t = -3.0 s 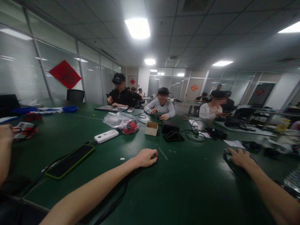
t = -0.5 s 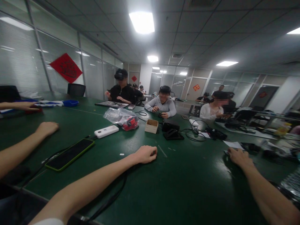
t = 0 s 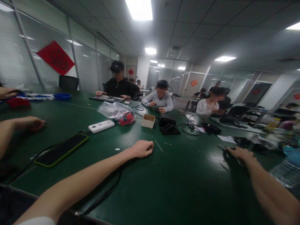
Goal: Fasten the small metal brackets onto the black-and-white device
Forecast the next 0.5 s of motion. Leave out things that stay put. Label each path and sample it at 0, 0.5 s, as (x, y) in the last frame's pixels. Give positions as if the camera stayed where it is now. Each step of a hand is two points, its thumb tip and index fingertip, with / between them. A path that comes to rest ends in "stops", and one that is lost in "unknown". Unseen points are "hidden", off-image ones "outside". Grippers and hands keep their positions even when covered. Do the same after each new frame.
black-and-white device: (230, 153) (236, 156)

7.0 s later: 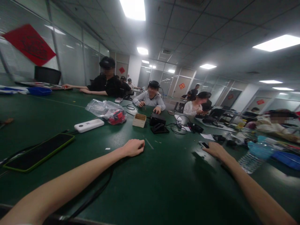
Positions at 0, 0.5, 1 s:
black-and-white device: (208, 148) (156, 166) (155, 167)
left hand: (143, 148)/(143, 148) (148, 154)/(147, 151) (148, 154)/(147, 153)
right hand: (203, 148)/(207, 149) (152, 154)/(158, 163) (156, 154)/(154, 155)

